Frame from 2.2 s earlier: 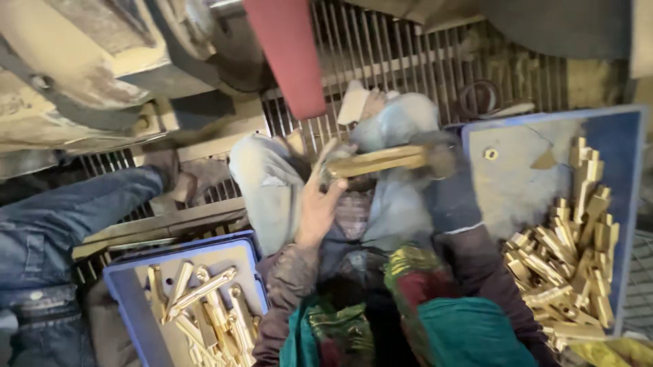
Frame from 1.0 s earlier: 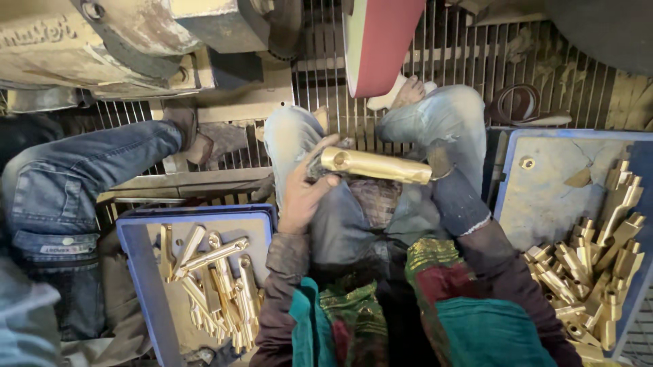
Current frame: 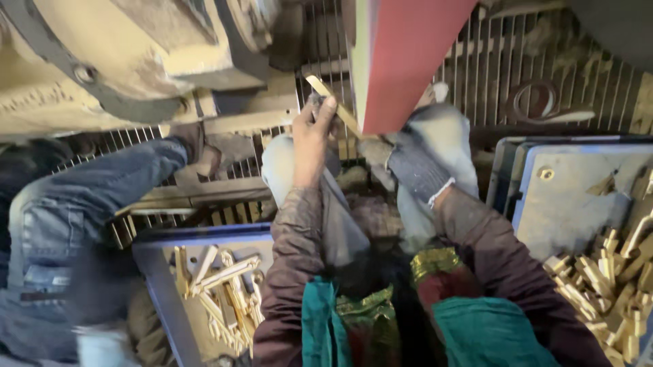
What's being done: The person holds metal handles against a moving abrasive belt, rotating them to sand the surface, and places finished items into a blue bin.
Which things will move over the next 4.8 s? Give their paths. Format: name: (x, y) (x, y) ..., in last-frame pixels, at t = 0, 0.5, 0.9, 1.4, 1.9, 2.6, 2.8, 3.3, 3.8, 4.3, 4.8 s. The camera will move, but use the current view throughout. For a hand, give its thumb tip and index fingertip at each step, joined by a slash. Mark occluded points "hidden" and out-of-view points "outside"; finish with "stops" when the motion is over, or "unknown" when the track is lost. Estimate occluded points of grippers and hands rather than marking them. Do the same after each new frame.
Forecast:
brass lever handle: (339, 109) (350, 138) (383, 147) (373, 124) (383, 141) (410, 123) (409, 116) (412, 123) (411, 122) (398, 120) (392, 129)
left hand: (331, 102)/(336, 107) (327, 147)/(327, 120) (324, 167)/(327, 142) (323, 128)/(330, 125) (328, 159)/(326, 132) (365, 127)/(372, 126) (363, 119)/(372, 119) (360, 133)/(365, 125) (354, 135)/(359, 126) (345, 136)/(352, 137) (338, 143)/(342, 139)
right hand: (360, 157)/(356, 135) (374, 167)/(372, 138) (440, 123)/(417, 116) (396, 124)/(404, 102) (416, 147)/(424, 117) (447, 122)/(448, 108) (441, 123)/(438, 107) (438, 121)/(440, 105) (431, 119)/(436, 101) (415, 117)/(421, 97) (410, 123)/(418, 99)

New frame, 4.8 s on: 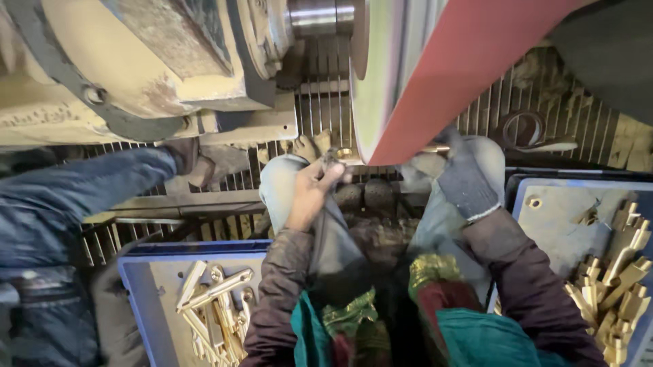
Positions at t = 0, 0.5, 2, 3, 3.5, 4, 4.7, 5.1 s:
brass lever handle: (393, 155) (384, 162) (375, 177) (392, 183) (395, 170) (410, 149) (261, 236) hidden
left hand: (339, 166)/(343, 161) (331, 177)/(329, 155) (365, 183)/(367, 174) (369, 165)/(371, 170) (376, 168)/(382, 162) (383, 150)/(394, 141) (227, 227)/(243, 207) (217, 287)/(197, 278)
right hand: (412, 152)/(419, 129) (414, 173)/(421, 145) (364, 206)/(362, 175) (396, 190)/(385, 181) (412, 183)/(410, 168) (417, 165)/(421, 142) (341, 237)/(332, 197) (427, 195)/(436, 159)

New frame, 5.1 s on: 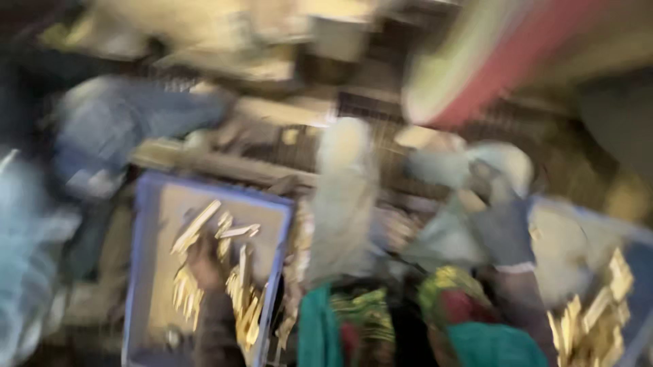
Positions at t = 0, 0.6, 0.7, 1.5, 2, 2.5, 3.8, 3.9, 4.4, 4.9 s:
brass lever handle: hidden hidden hidden (609, 310) (470, 202) (398, 162) (420, 157) (421, 147) (413, 141) (433, 159)
left hand: (226, 237)/(211, 222) (283, 164)/(278, 149) (331, 157)/(326, 141) (366, 154)/(366, 149) (407, 180)/(417, 180) (378, 156)/(375, 131) (370, 156)/(370, 137) (370, 146)/(371, 129) (370, 129)/(370, 126) (371, 158)/(377, 138)
right hand: (462, 192)/(478, 162) (470, 316)/(491, 287) (476, 316)/(483, 292) (601, 304)/(616, 299) (511, 230)/(518, 193) (422, 186)/(419, 157) (485, 158)/(458, 149) (449, 163)/(466, 140) (430, 142)/(445, 121) (454, 173)/(474, 148)

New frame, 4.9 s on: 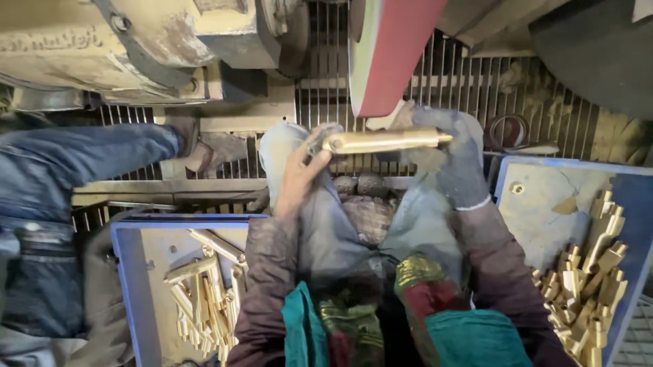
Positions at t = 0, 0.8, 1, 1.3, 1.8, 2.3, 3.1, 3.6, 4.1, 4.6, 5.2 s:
brass lever handle: (387, 141) (401, 120) (411, 128) (405, 127) (401, 129) (395, 129) (377, 129) (385, 158) (370, 161) (358, 169) (373, 167)
left hand: (325, 154)/(330, 131) (361, 121)/(367, 121) (360, 138)/(364, 129) (356, 137)/(360, 131) (351, 137)/(357, 130) (342, 136)/(349, 133) (330, 135)/(335, 138) (324, 170)/(321, 143) (358, 167)/(358, 146) (354, 141)/(355, 144) (364, 148)/(361, 151)
right hand: (408, 151)/(422, 120) (435, 122)/(434, 107) (440, 131)/(448, 116) (431, 129)/(439, 108) (423, 126)/(430, 106) (416, 118)/(425, 103) (413, 123)/(424, 107) (414, 177)/(428, 142) (369, 191)/(367, 164) (355, 191)/(334, 178) (363, 182)/(367, 178)

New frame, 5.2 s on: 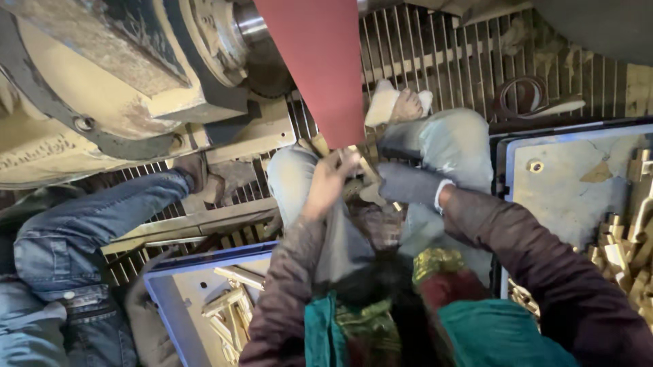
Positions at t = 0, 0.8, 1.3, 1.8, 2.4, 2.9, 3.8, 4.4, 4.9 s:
brass lever handle: (371, 175) (374, 159) (383, 153) (379, 137) (289, 214) hidden hidden (248, 289) (248, 289)
brass lever handle: hidden hidden hidden hidden hidden hidden hidden (553, 170) (348, 177)
left hand: (358, 159)/(357, 160) (360, 156)/(365, 161) (366, 152)/(376, 154) (369, 133)/(378, 127) (256, 220)/(266, 202) (210, 292)/(201, 292) (287, 179)/(279, 173) (360, 197)/(354, 173) (312, 190)/(311, 166)
right hand: (363, 193)/(368, 186) (382, 173)/(385, 169) (386, 168)/(395, 155) (399, 152)/(399, 134) (337, 227)/(320, 193) (437, 184)/(438, 153) (619, 187)/(634, 189) (641, 194)/(622, 172) (388, 179)/(375, 159)

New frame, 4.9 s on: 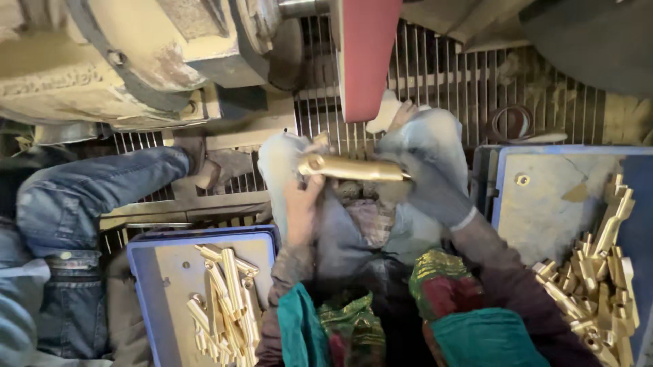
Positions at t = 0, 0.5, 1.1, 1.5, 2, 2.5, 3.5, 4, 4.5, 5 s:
brass lever handle: (354, 168) (333, 120) (340, 134) (370, 130) (361, 127) (376, 146) (403, 126) (395, 122) (389, 123) (384, 130)
left hand: (319, 174)/(319, 154) (321, 101)/(324, 105) (310, 133)/(311, 109) (322, 144)/(325, 132) (319, 129)/(323, 125) (329, 169)/(324, 140) (357, 135)/(362, 130) (352, 129)/(357, 134) (346, 133)/(351, 141) (341, 142)/(344, 135)
right hand: (391, 176)/(381, 155) (370, 136)/(369, 119) (382, 140)/(383, 126) (408, 125)/(415, 102) (379, 118)/(385, 104) (403, 143)/(413, 119) (426, 126)/(430, 111) (421, 117)/(425, 109) (410, 122)/(419, 109) (400, 126)/(408, 108)

